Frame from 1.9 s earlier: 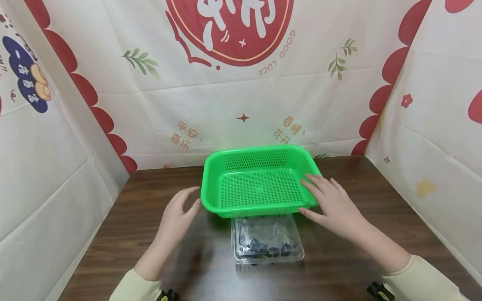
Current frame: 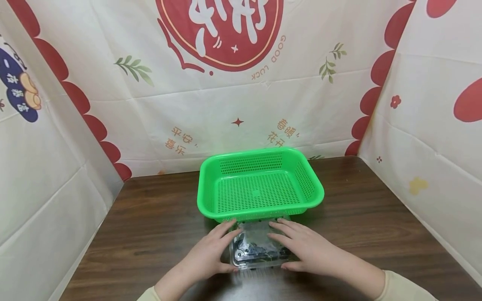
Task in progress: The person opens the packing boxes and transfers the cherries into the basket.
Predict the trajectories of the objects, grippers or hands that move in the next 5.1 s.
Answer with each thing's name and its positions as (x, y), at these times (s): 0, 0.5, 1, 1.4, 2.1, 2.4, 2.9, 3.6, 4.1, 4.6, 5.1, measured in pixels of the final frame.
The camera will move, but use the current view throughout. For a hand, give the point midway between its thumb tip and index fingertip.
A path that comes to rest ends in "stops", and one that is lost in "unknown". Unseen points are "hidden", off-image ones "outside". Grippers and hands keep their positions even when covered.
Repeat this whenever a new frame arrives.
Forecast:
clear plastic clamshell box of cherries: (261, 244) (261, 245) (262, 247) (262, 247) (263, 245) (263, 245) (265, 246) (266, 250) (266, 253) (266, 255) (265, 258)
left hand: (248, 248) (250, 252) (250, 255) (250, 255) (251, 253) (251, 252) (249, 256) (247, 262) (248, 265) (247, 266) (249, 260)

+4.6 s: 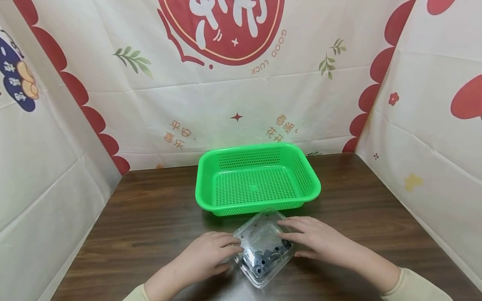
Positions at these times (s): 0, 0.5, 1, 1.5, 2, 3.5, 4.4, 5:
left hand: (244, 257) (246, 252) (246, 257) (246, 260) (249, 262) (257, 263) (258, 262) (260, 258)
right hand: (293, 245) (293, 244) (291, 238) (291, 236) (283, 254) (281, 266) stops

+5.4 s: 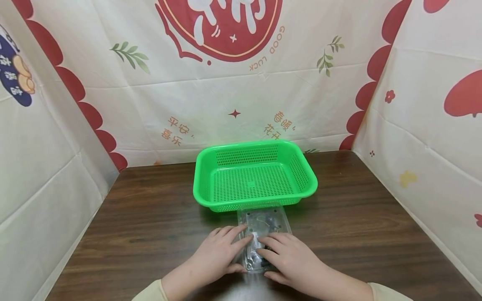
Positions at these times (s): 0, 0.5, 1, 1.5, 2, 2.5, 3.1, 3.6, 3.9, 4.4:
left hand: (257, 253) (248, 244) (248, 249) (249, 250) (250, 252) (251, 254) (250, 255) stops
right hand: (269, 263) (262, 263) (262, 263) (261, 263) (259, 262) (255, 261) (250, 268) (244, 270) (244, 270) (247, 266)

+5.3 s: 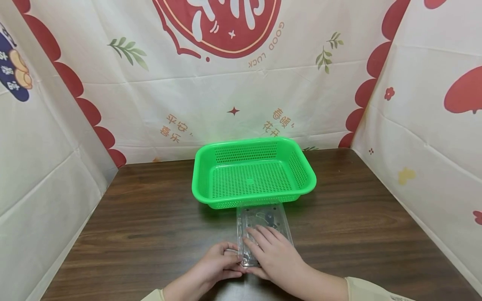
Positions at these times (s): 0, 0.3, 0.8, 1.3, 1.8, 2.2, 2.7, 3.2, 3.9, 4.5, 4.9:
left hand: (250, 254) (249, 253) (249, 243) (249, 232) (249, 225) (249, 221) stops

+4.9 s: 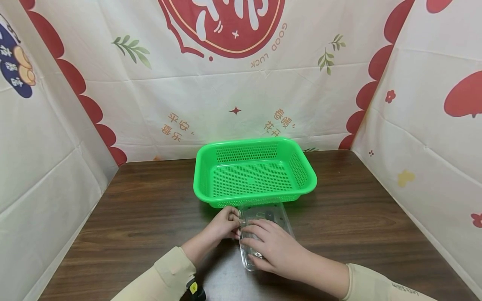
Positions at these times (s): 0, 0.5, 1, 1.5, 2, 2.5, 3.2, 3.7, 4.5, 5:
left hand: (249, 219) (248, 219) (246, 220) (245, 221) (244, 223) (242, 223) (240, 222) (237, 222) (236, 220) (240, 218)
right hand: (252, 248) (254, 243) (257, 250) (264, 250) (275, 247) (290, 241) (324, 230) (332, 226) stops

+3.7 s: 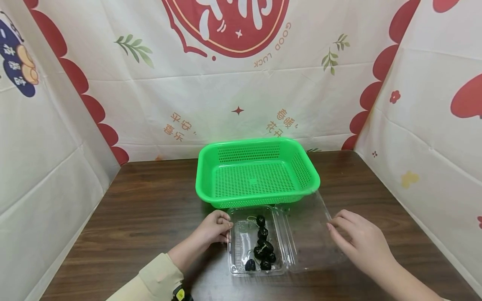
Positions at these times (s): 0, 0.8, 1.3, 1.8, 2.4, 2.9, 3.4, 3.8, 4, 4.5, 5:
left hand: (239, 222) (238, 221) (243, 219) (247, 218) (243, 212) (235, 211) (237, 201) (224, 183) (222, 180) (218, 171) (219, 164)
right hand: (336, 228) (335, 231) (337, 228) (342, 226) (342, 226) (332, 228) (315, 232) (303, 234) (300, 235) (295, 236) (290, 238)

